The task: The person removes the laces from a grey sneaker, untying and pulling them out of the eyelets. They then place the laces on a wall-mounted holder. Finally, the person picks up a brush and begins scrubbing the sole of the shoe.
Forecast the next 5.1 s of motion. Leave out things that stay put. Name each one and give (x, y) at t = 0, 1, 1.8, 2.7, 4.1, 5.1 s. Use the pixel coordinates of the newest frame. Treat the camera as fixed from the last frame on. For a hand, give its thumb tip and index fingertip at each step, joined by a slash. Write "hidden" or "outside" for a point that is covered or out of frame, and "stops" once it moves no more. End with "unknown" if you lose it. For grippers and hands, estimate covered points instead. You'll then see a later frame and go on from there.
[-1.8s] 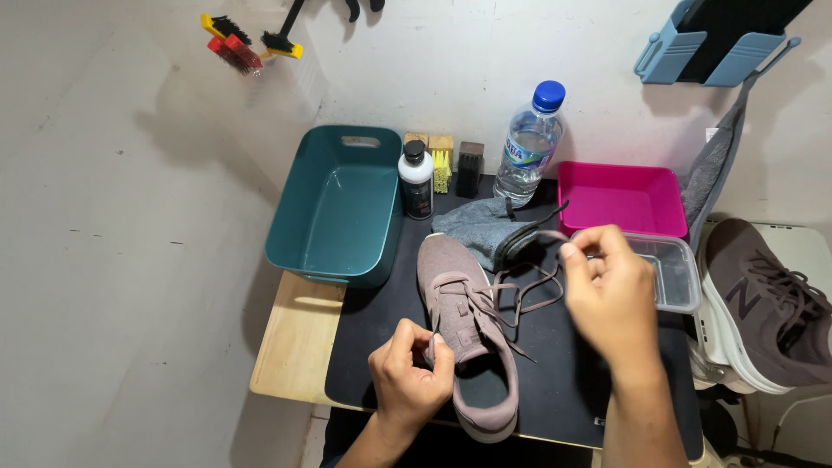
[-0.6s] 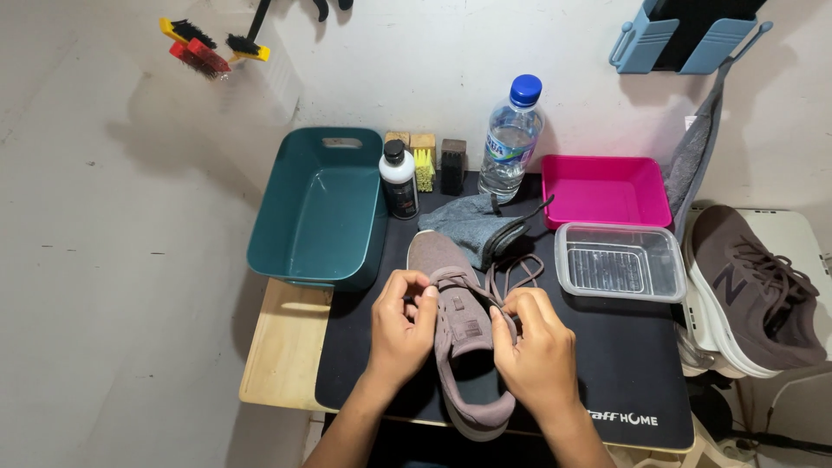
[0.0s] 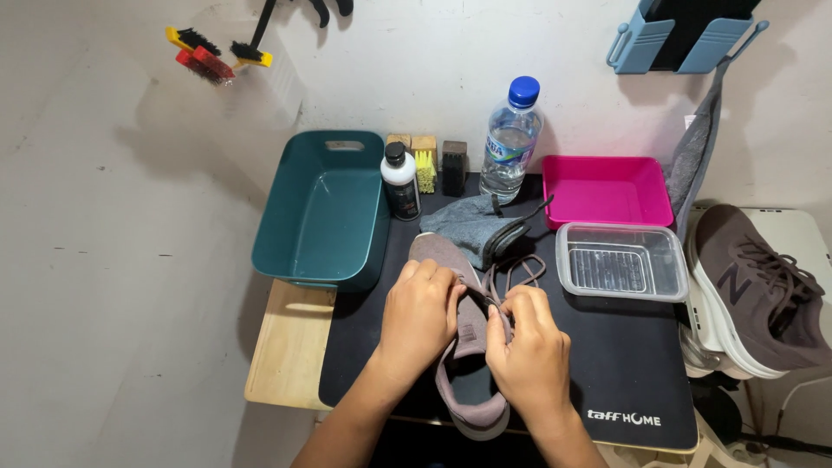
grey shoelace: (491, 289) (485, 287) (426, 286) (474, 291) (445, 288) (458, 297)
left hand: (459, 286)/(447, 292) (474, 289)/(465, 293) (319, 293)/(331, 290) (465, 293)/(459, 294) (378, 297)/(385, 293) (451, 295)/(447, 294)
right hand: (496, 311)/(506, 314) (500, 319)/(478, 290) (507, 313)/(507, 290) (480, 313)/(488, 306) (500, 323)/(498, 305) (495, 327)/(472, 280)

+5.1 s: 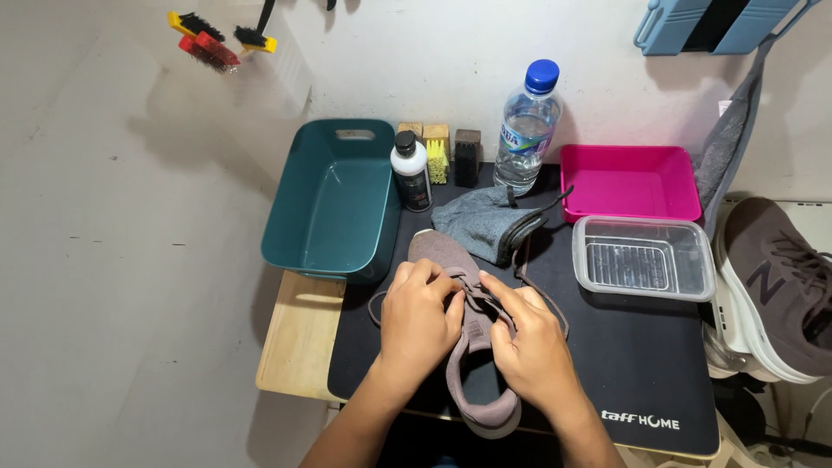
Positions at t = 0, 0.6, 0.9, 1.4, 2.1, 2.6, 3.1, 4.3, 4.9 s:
grey shoelace: (468, 291) (438, 306) (461, 292) (473, 287) (475, 284) (482, 287) (479, 274) (473, 276) (423, 256)
left hand: (461, 290)/(456, 288) (406, 321)/(401, 323) (441, 280)/(444, 273) (449, 261)/(447, 264) (455, 266)/(457, 270) (462, 272)/(486, 254) (456, 261)/(459, 262) (456, 269)/(456, 272) (357, 209)/(359, 211)
right hand: (506, 323)/(482, 274) (506, 322)/(482, 300) (503, 331)/(478, 338) (508, 326)/(488, 291) (507, 330)/(489, 296) (507, 333)/(493, 293) (506, 324)/(500, 308) (498, 325)/(481, 317) (500, 341)/(480, 325)

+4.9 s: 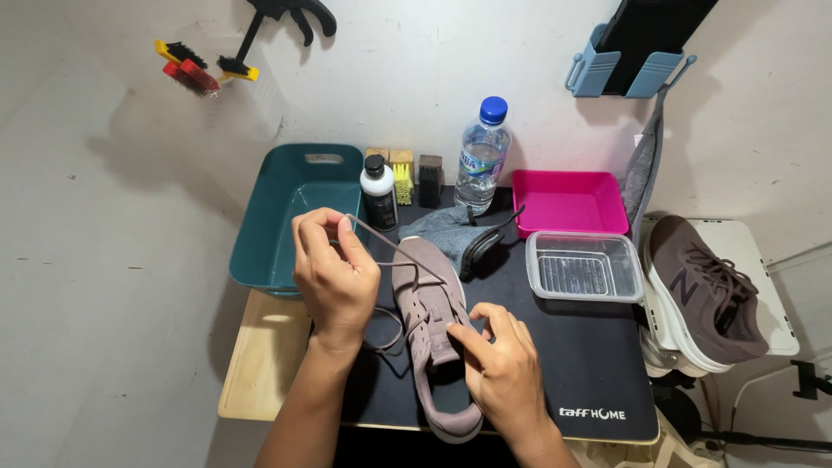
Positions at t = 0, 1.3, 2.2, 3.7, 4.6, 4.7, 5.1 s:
grey shoelace: (398, 264) (345, 226) (379, 282) (441, 232) (471, 231) (480, 231) (455, 258)
left hand: (337, 221)/(338, 224) (227, 261)/(236, 256) (428, 328)/(416, 328) (420, 339)/(406, 350) (426, 340)/(422, 347) (425, 344)/(420, 351) (434, 351)/(413, 335)
right hand: (468, 344)/(449, 329) (478, 331)/(457, 308) (406, 270)/(419, 279) (476, 167)/(478, 176) (439, 274)/(437, 275) (425, 265)/(417, 258) (476, 227)/(473, 228)

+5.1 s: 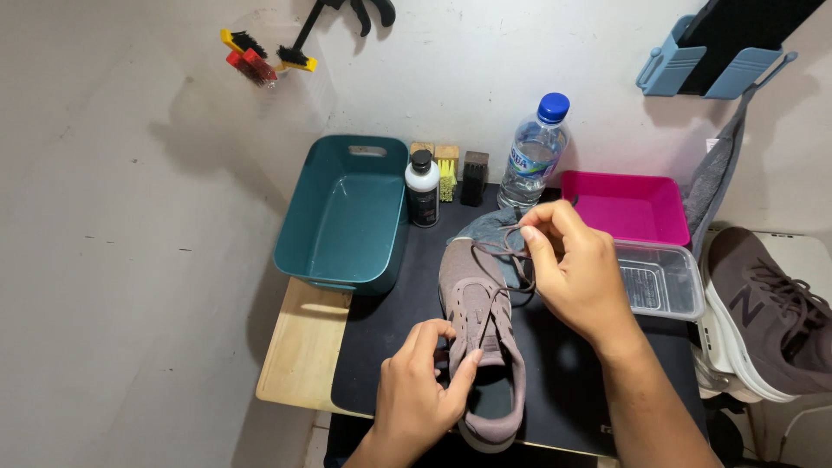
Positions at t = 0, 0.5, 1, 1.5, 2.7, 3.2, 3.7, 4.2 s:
grey shoelace: (504, 263) (510, 291) (514, 280) (475, 269) (478, 290) (456, 276) (482, 256) (511, 188)
left hand: (475, 357)/(453, 338) (419, 371)/(423, 369) (426, 289)/(429, 293) (401, 244)/(394, 234) (473, 308)/(464, 284) (413, 245)/(404, 232) (489, 265)/(505, 214) (399, 182)/(407, 221)
right hand: (529, 232)/(526, 233) (547, 274)/(543, 277) (570, 270)/(562, 271) (502, 311)/(499, 316) (483, 302)/(477, 300) (475, 300)/(456, 312) (486, 245)/(492, 270) (617, 188)/(632, 233)

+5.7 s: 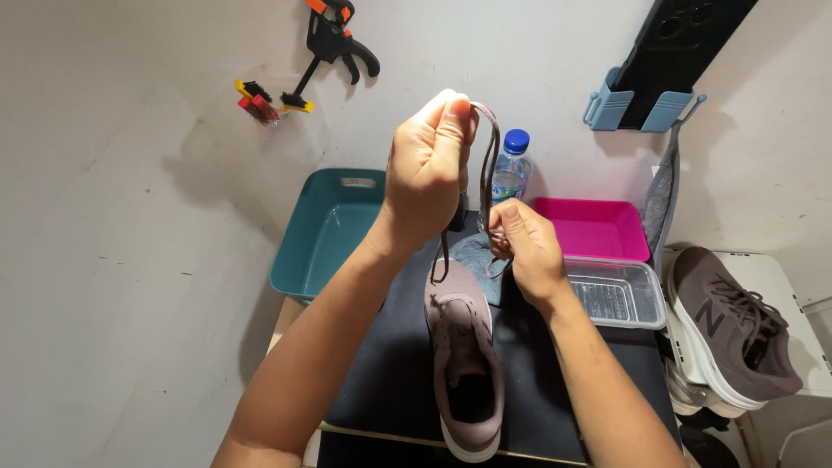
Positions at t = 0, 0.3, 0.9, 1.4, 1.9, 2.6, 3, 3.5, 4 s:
grey shoelace: (489, 175) (500, 173) (490, 181) (487, 222) (573, 161) (592, 104) (590, 135) (581, 151) (568, 161)
left hand: (455, 97)/(469, 153) (475, 101)/(489, 155) (464, 85)/(486, 144) (480, 181)/(424, 114) (563, 156)/(559, 173) (585, 103)/(580, 94) (574, 135)/(573, 132) (562, 182)/(560, 176) (472, 376)/(437, 313)
right hand: (510, 204)/(488, 228) (503, 207)/(469, 173) (510, 214)/(464, 241) (502, 220)/(520, 240) (592, 144)/(587, 187) (600, 111)/(606, 135) (589, 159)/(592, 161) (584, 166)/(599, 182) (472, 379)/(486, 328)

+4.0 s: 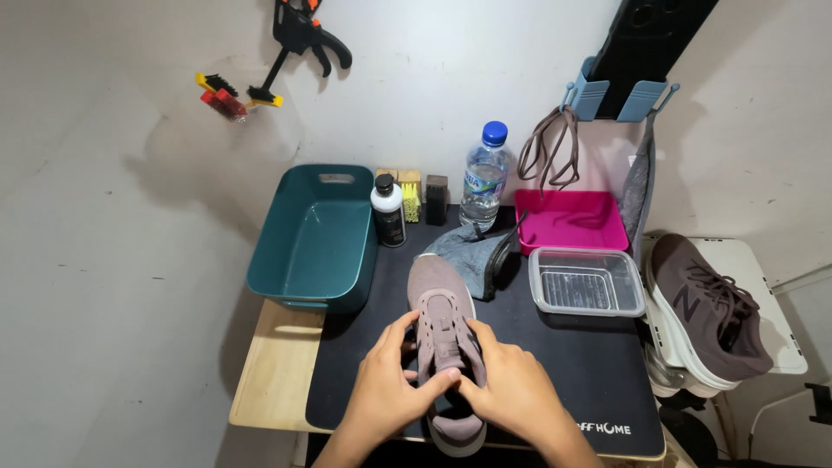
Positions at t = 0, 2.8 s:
grey sneaker: (445, 348) (388, 340)
left hand: (455, 373)/(419, 310) (329, 458)/(303, 353)
right hand: (455, 375)/(469, 323) (392, 412)/(393, 337)

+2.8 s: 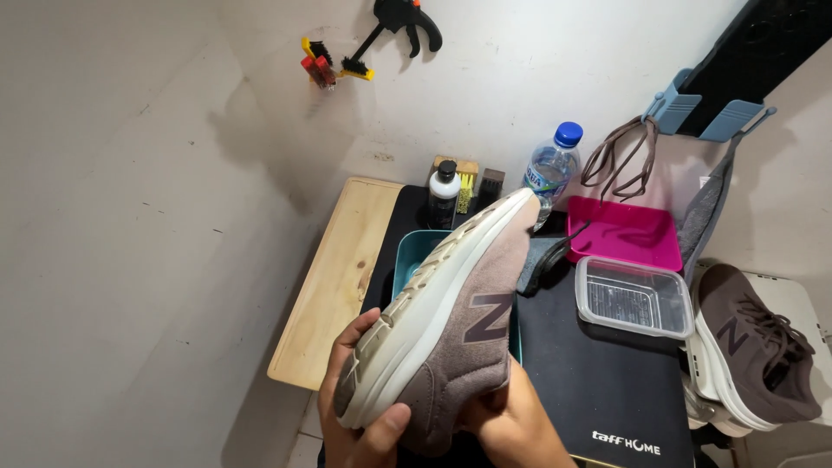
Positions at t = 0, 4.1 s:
right hand: (452, 384)/(455, 315) (440, 170)/(450, 108)

